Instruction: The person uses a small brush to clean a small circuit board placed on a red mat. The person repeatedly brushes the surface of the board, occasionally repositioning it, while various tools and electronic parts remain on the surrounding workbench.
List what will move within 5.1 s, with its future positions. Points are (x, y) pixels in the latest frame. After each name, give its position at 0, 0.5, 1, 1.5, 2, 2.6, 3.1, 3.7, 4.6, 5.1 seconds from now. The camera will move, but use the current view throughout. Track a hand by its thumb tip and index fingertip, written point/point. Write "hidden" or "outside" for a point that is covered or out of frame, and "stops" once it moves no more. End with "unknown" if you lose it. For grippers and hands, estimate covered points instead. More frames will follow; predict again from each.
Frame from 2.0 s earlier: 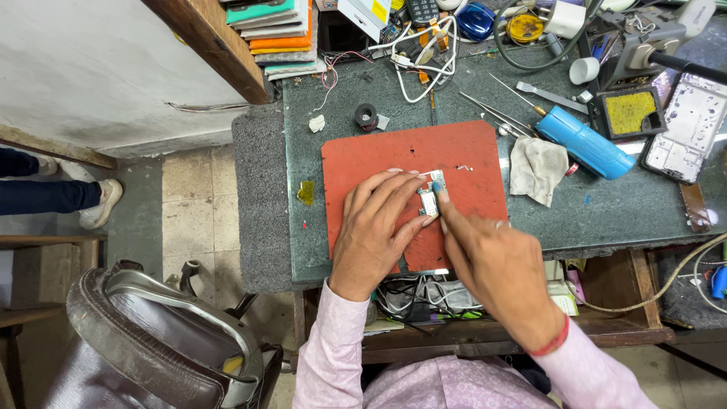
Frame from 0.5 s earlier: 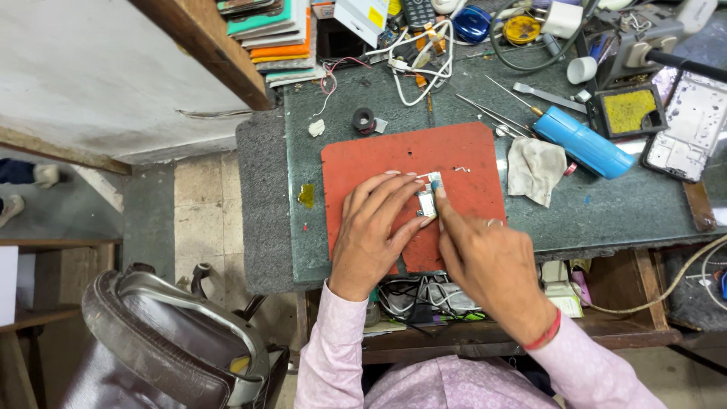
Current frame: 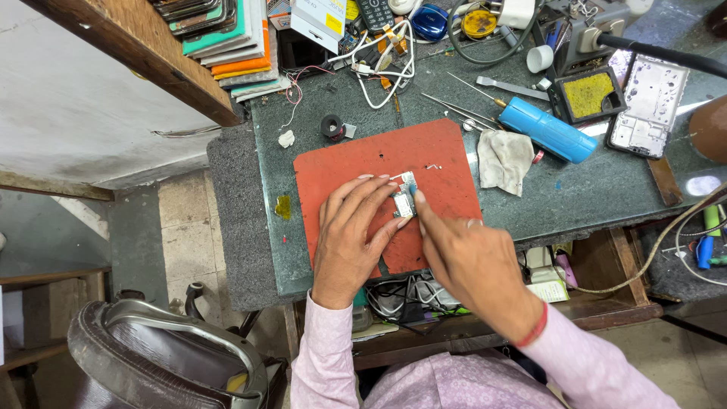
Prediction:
small blue and green brush: (415, 193) (416, 205) (419, 207) (413, 206) (412, 194) (405, 176) (405, 176) (405, 187) (411, 200) (412, 205)
right hand: (427, 236)/(419, 197) (427, 253)/(420, 210) (431, 249)/(422, 208) (426, 247)/(416, 210) (428, 234)/(414, 200) (427, 215)/(415, 184) (426, 215)/(413, 182) (420, 225)/(408, 191) (428, 243)/(417, 205) (430, 249)/(418, 210)

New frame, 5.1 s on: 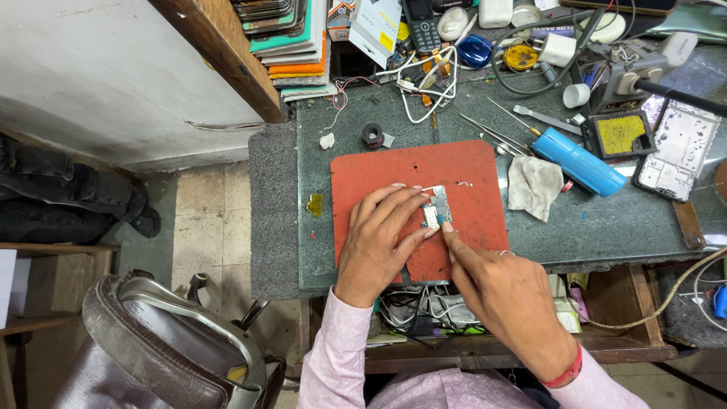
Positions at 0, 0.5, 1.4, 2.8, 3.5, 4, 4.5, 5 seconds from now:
small blue and green brush: (442, 220) (439, 214) (434, 193) (437, 206) (439, 211) (440, 216) (438, 214) (439, 208)
right hand: (455, 264)/(447, 225) (451, 256)/(443, 219) (447, 231)/(440, 202) (450, 246)/(443, 214) (453, 252)/(445, 218) (455, 256)/(446, 220) (454, 255)/(445, 218) (452, 249)/(443, 215)

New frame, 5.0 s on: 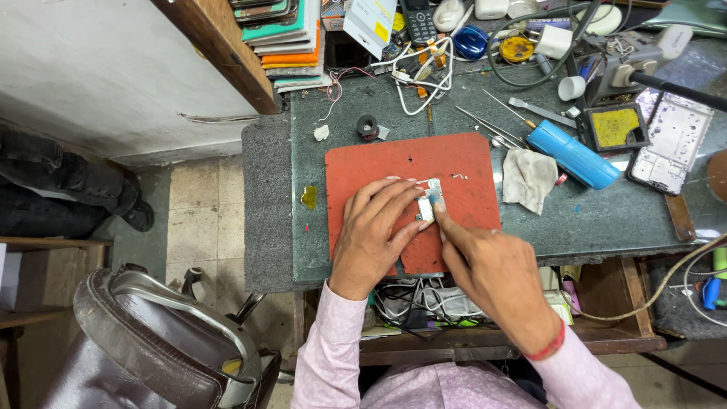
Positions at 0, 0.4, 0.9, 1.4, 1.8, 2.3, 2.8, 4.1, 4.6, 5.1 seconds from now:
small blue and green brush: (434, 201) (429, 189) (428, 188) (429, 190) (434, 199) (430, 197) (436, 195) (429, 189) (460, 215) (495, 208)
left hand: (424, 227)/(419, 187) (424, 228)/(417, 187) (424, 228)/(417, 187) (424, 227)/(417, 188) (425, 228)/(417, 190) (424, 229)/(417, 188) (423, 227)/(415, 189) (421, 227)/(413, 185) (425, 230)/(415, 186) (425, 223)/(436, 178)
right hand: (447, 242)/(438, 207) (442, 229)/(434, 201) (443, 228)/(433, 199) (443, 231)/(433, 200) (448, 241)/(438, 207) (448, 239)/(438, 208) (452, 233)/(442, 203) (449, 226)/(436, 196) (474, 234)/(467, 205) (497, 226)/(494, 193)

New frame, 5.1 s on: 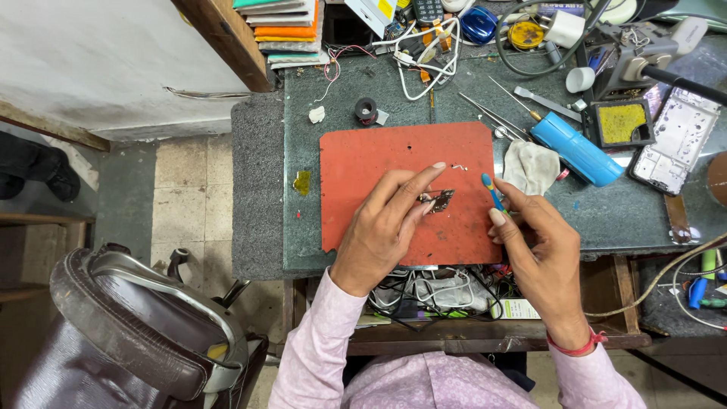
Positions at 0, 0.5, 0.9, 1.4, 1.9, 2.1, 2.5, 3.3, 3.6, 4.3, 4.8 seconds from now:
small circuit board: (435, 201) (441, 202) (436, 198) (435, 197) (435, 197) (434, 198) (436, 199) (445, 202) (447, 204) (453, 205) (422, 202)
small blue and green brush: (496, 199) (474, 212) (459, 206) (454, 223) (442, 227) (443, 221) (443, 228) (460, 207) (460, 208) (467, 206) (465, 202)
left hand: (423, 211)/(438, 165) (434, 227)/(434, 180) (434, 225)/(428, 173) (417, 216)/(427, 175) (406, 216)/(427, 174) (406, 216)/(429, 174) (407, 217)/(428, 177) (423, 223)/(425, 205) (420, 225)/(426, 209) (422, 214)/(422, 199) (394, 149)/(383, 158)
right hand: (497, 218)/(496, 183) (483, 222)/(480, 210) (465, 214)/(461, 197) (462, 236)/(450, 214) (454, 240)/(443, 222) (460, 230)/(448, 214) (457, 240)/(446, 224) (470, 215)/(467, 200) (471, 216)/(469, 202) (477, 216)/(474, 202) (475, 207)/(475, 193)

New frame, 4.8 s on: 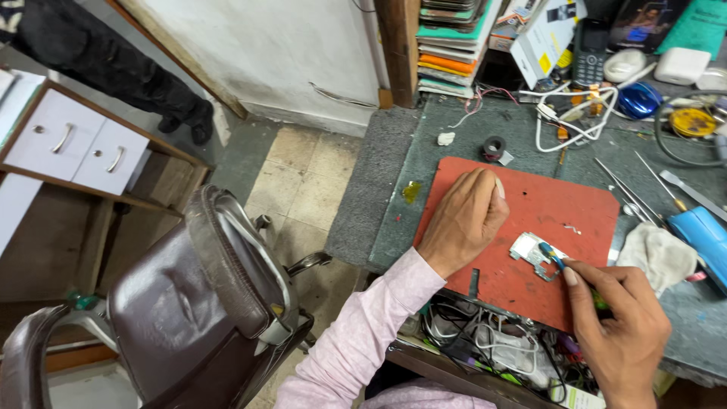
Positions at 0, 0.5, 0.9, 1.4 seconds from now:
small blue and green brush: (561, 266) (548, 259) (548, 258) (558, 264)
left hand: (504, 194)/(489, 200) (492, 198)/(486, 196) (500, 211)/(469, 209) (484, 191)/(487, 183)
right hand: (571, 274)/(576, 260) (560, 267)/(561, 256) (560, 264)/(561, 257) (554, 276)/(566, 258)

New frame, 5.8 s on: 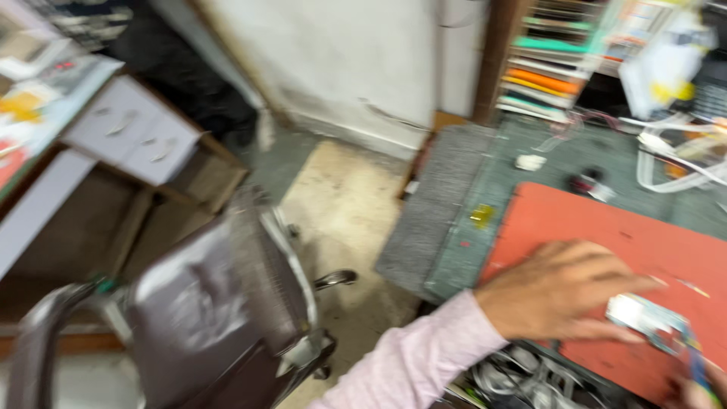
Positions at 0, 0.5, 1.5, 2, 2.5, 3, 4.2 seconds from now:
small circuit board: (647, 320) (657, 305) (668, 327) (656, 327) (652, 330) (658, 332) (664, 327)
small blue and green brush: (695, 366) (666, 343) (651, 317) (652, 333) (654, 343) (654, 341) (669, 337)
left hand: (630, 342)/(651, 285) (627, 324)/(657, 268) (630, 346)/(665, 300) (629, 309)/(655, 292) (626, 307)/(635, 276) (636, 309)/(638, 276) (638, 305)/(643, 272)
right hand: (685, 374)/(693, 352) (666, 364)/(685, 336) (641, 371)/(654, 327) (629, 386)/(652, 343) (632, 399)/(656, 341) (630, 400)/(656, 342) (641, 393)/(670, 339)

